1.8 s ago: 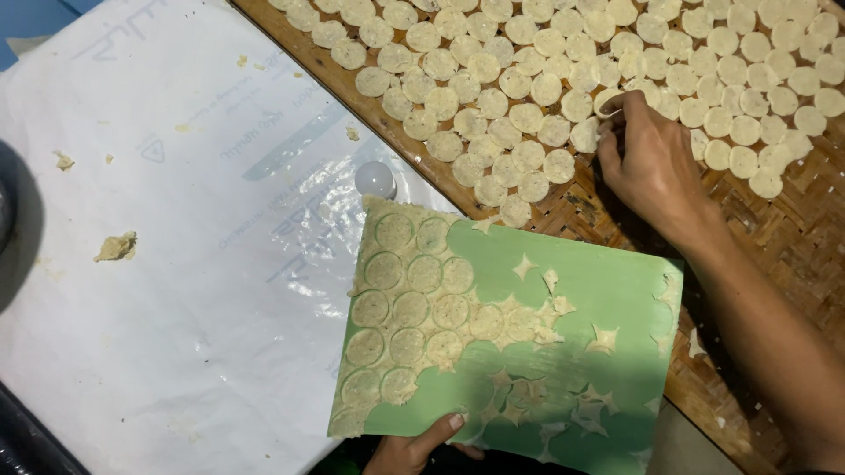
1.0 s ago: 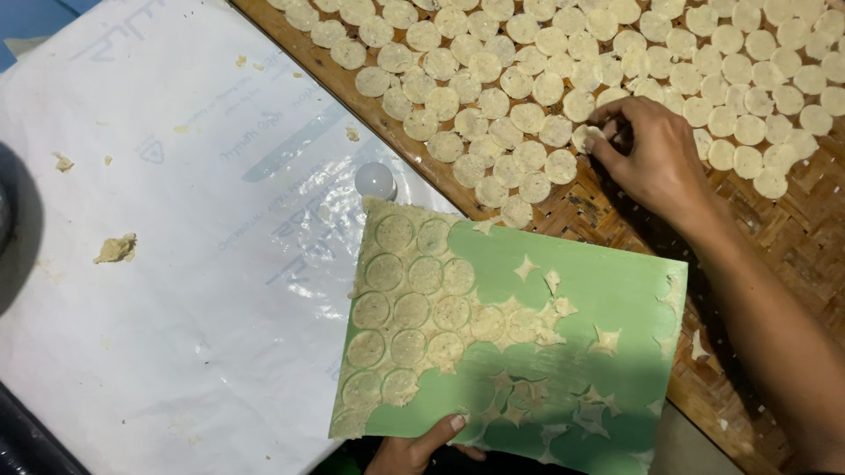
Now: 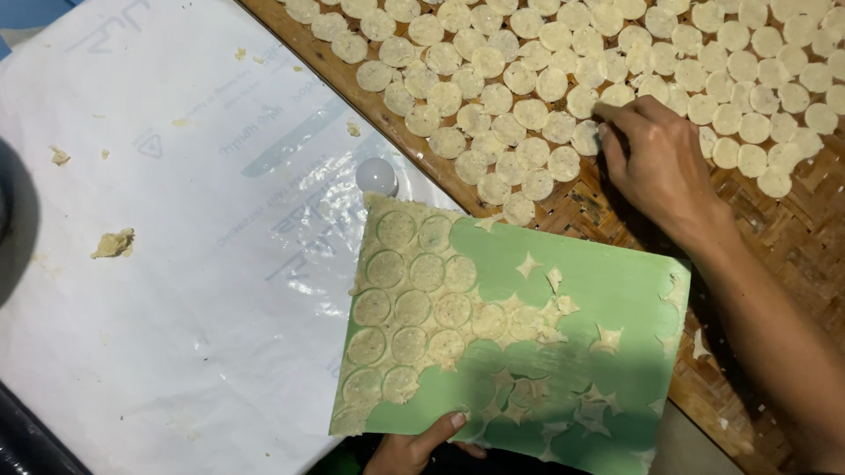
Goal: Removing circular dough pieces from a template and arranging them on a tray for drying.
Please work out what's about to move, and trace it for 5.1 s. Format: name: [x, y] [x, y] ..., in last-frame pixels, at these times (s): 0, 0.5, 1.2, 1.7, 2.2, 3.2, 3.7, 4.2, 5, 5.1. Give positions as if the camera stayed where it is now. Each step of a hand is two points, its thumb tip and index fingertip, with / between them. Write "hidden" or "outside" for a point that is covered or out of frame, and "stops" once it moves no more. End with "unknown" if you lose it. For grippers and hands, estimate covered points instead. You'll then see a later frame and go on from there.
round dough piece: [459, 273] [459, 273] [466, 265] [541, 201] [608, 128] [617, 129] stops
round dough piece: [523, 323] [523, 323] [523, 323] [523, 323] [523, 323] [523, 323] [526, 316] [540, 292] [564, 250] [580, 228]
left hand: [463, 418]/[480, 438] [458, 414]/[436, 358] [457, 412]/[450, 369] [458, 411]/[451, 371] [461, 413]/[452, 373] [462, 410]/[462, 374] [463, 411]/[472, 387] [467, 414]/[483, 432] [466, 414]/[481, 439] [464, 414]/[477, 394]
right hand: [612, 127]/[600, 104] [469, 277]/[469, 239] [472, 256]/[470, 246] [560, 198]/[555, 192] [625, 118]/[630, 112] [537, 309]/[537, 284] [535, 317]/[535, 309] [554, 329]/[517, 287] [579, 256]/[575, 205] [594, 237]/[596, 189]

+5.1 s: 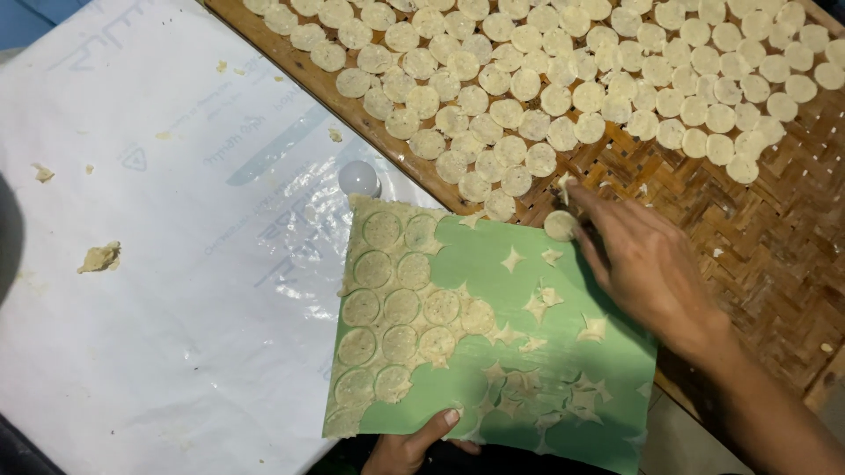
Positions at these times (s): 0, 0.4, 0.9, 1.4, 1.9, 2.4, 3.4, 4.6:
round dough piece: [560, 226] [611, 155] [615, 135] stops
round dough piece: [477, 317] [477, 317] [477, 317] [477, 317] [477, 317] [480, 319] hidden [525, 351]
left hand: [456, 417]/[469, 396] [459, 416]/[463, 383] [459, 414]/[439, 363] [460, 413]/[478, 440] [454, 414]/[451, 374] stops
right hand: [575, 234]/[573, 187] [627, 153]/[635, 107] [645, 129]/[645, 102] [593, 210]/[586, 197] [519, 307]/[503, 279] [487, 324]/[492, 319] [514, 315]/[491, 298] [524, 342]/[500, 309]

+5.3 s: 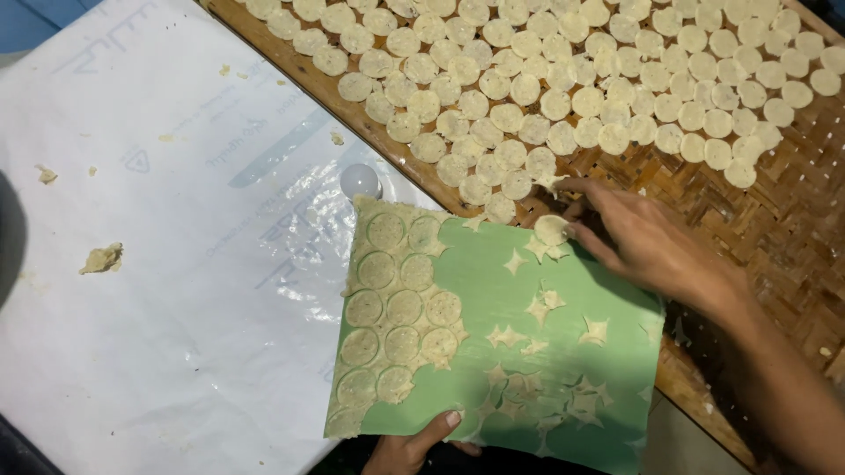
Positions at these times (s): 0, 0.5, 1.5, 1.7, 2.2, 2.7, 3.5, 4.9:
green plastic template sheet: [498, 336] [510, 352] [509, 347] [508, 346] [507, 341] stops
round dough piece: [552, 230] [525, 223] stops
round dough piece: [442, 307] [442, 307] [442, 307] [442, 307] [442, 307] [442, 307] [445, 313] [540, 194]
left hand: [455, 414]/[442, 368] [464, 428]/[434, 373] [462, 426]/[478, 438] [464, 425]/[479, 450] [459, 420]/[472, 412] [456, 419]/[447, 367] [456, 420]/[450, 375] [452, 418]/[452, 388]
right hand: [570, 230]/[565, 188] [542, 221]/[534, 190] [544, 220]/[543, 196] [541, 227]/[566, 213] [527, 305]/[521, 286] [457, 338]/[455, 298] [469, 311]/[456, 303] [557, 186]/[554, 168]

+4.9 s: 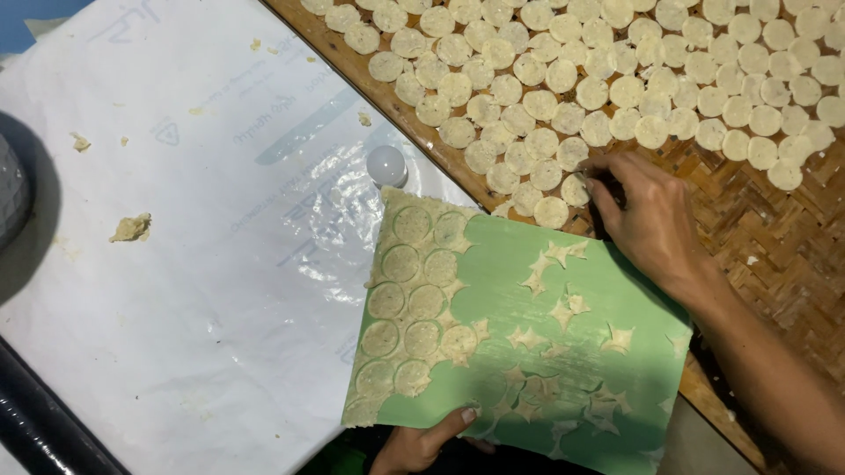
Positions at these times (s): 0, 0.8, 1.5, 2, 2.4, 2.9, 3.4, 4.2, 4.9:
round dough piece: [450, 230] [450, 230] [450, 230] [450, 229] [450, 233] [449, 230] [454, 233] [490, 224] [603, 176]
right hand: [591, 183]/[590, 164] [508, 233]/[499, 207] [456, 233]/[458, 216] [457, 235]/[454, 218] [465, 222]/[465, 206] [460, 234]/[459, 217] [459, 239]/[459, 206] [501, 221]/[499, 216] [618, 171]/[616, 158]

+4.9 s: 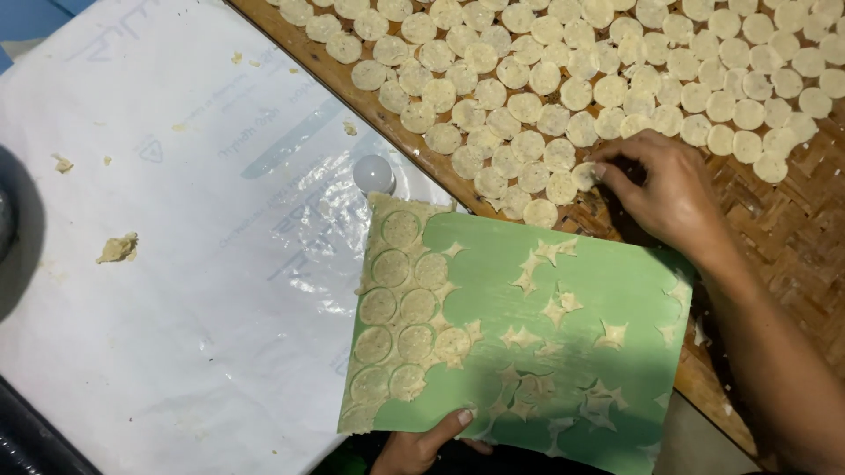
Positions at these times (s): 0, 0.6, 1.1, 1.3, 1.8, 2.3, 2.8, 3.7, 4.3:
green plastic template sheet: [518, 338] [516, 336] [520, 337] [519, 339] [520, 337] [516, 338] [517, 339] [586, 335] [589, 348]
round dough piece: [585, 175] [588, 161] stops
round dough piece: [430, 270] [430, 270] [430, 270] [430, 274] [441, 279] [553, 213] [613, 153] [666, 142] [666, 142]
round dough piece: [400, 230] [400, 230] [400, 230] [400, 230] [400, 230] [400, 230] [400, 230] [400, 230] [517, 206]
left hand: [466, 413]/[474, 391] [462, 412]/[458, 373] [466, 416]/[458, 368] [464, 415]/[459, 372] [465, 415]/[459, 369] [469, 411]/[485, 414] [472, 411]/[446, 358] [529, 398]/[503, 332] [531, 409]/[487, 339]
right hand: [600, 170]/[598, 157] [582, 169]/[587, 140] [438, 282]/[437, 260] [437, 272]/[440, 260] [453, 273]/[445, 264] [571, 210]/[564, 198] [630, 151]/[634, 138] [521, 225]/[515, 180] [528, 214]/[531, 198]

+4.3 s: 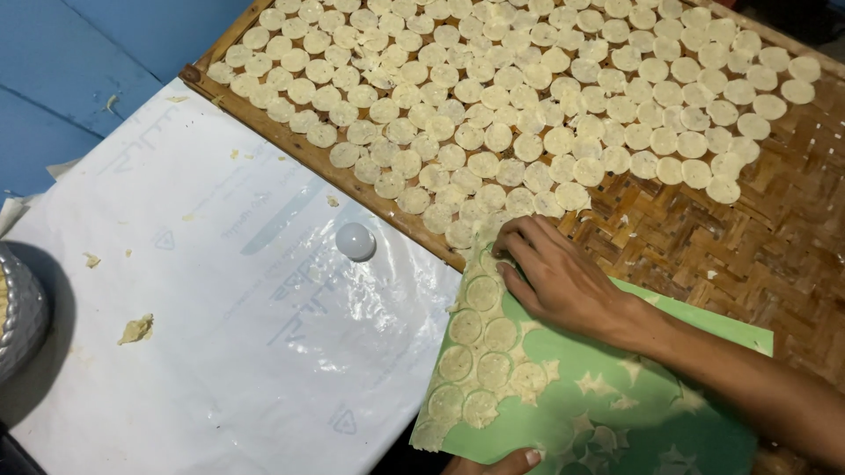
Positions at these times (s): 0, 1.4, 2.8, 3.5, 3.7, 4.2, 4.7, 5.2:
round dough piece: [494, 257] [607, 210] [611, 195] stops
round dough piece: [482, 294] [482, 294] [482, 294] [486, 298] [495, 293] [514, 288] [510, 335] [545, 303]
left hand: [538, 457]/[491, 388] [539, 464]/[515, 398] [541, 465]/[545, 448] [540, 462]/[508, 395] [539, 463]/[512, 397] [538, 462]/[517, 393] [538, 460]/[514, 393] [540, 462]/outside
right hand: [499, 265]/[501, 249] [616, 206]/[609, 195] [500, 306]/[499, 288] [504, 302]/[498, 294] [513, 293]/[510, 284] [536, 295]/[533, 290] [532, 353]/[531, 353] [565, 301]/[555, 292]

